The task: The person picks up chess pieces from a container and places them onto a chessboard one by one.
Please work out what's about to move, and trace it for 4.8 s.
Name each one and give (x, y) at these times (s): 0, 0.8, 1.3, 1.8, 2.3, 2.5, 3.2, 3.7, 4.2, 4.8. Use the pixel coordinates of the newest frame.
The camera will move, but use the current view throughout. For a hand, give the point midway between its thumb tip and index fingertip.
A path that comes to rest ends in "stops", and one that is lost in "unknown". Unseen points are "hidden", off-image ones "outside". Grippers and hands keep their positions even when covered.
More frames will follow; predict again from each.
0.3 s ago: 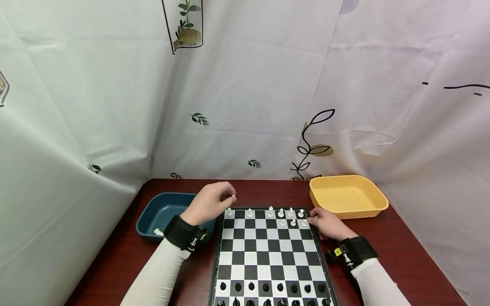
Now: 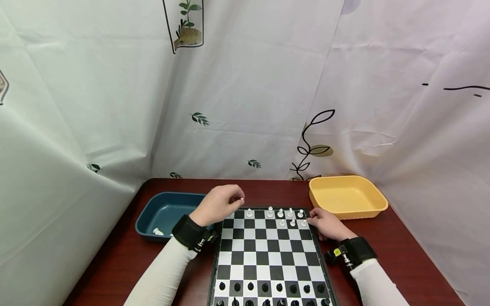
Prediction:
white chess pawn: (242, 201) (257, 213) (264, 222) (269, 223) stops
left hand: (244, 203) (260, 216) (267, 223) (271, 223) (275, 225) (274, 223) (274, 223) (270, 222) (252, 210) (216, 202)

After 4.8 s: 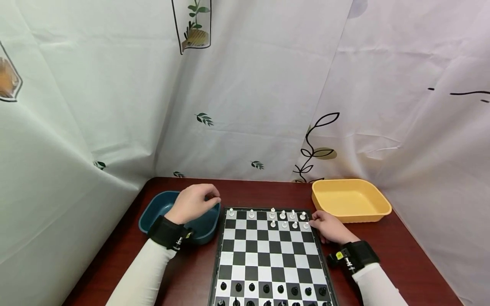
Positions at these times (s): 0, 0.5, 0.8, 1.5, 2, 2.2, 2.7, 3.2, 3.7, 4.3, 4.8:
left hand: (219, 202) (197, 204) (188, 207) (183, 217) (181, 221) (179, 224) (179, 230) (179, 232) (176, 231) (173, 225) (180, 223)

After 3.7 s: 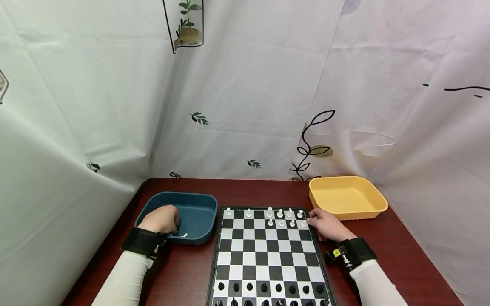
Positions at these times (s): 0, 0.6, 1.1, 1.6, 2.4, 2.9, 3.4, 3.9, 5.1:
white chess pawn: hidden hidden hidden (177, 220) (193, 203) (212, 205) (230, 208) (250, 211) (260, 223)
left hand: (172, 232) (169, 226) (176, 223) (180, 218) (194, 203) (214, 205) (233, 208) (253, 210) (262, 224)

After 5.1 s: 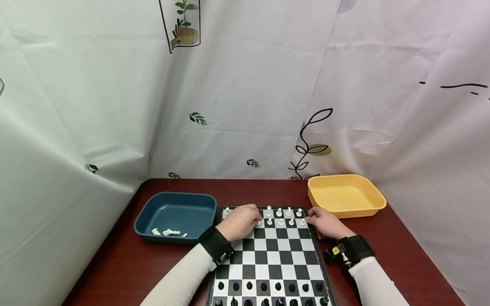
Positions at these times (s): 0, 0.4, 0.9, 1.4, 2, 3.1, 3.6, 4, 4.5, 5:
left hand: (261, 224) (263, 221) (262, 222) (249, 209) (209, 195) (163, 215) (168, 219) (166, 224) (163, 231) (162, 233)

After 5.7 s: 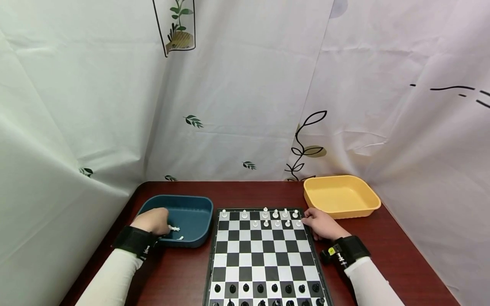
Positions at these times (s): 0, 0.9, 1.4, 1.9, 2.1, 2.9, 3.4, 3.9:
white chess pawn: hidden (171, 215) (178, 205) (185, 199) (187, 198) (203, 194) (215, 197) (222, 199)
left hand: (162, 232) (169, 218) (179, 207) (186, 202) (189, 201) (205, 195) (216, 199) (225, 201)

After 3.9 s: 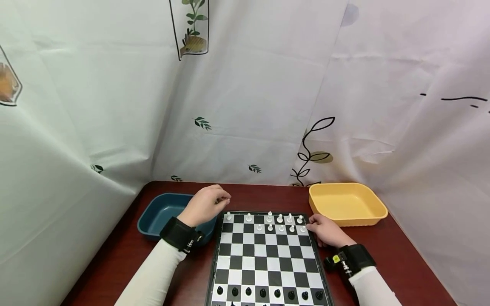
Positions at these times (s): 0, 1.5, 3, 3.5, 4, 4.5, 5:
white chess pawn: (227, 201) (248, 219) (249, 225) stops
left hand: (230, 203) (251, 222) (252, 227) (251, 228) (248, 220) (228, 208) (208, 207)

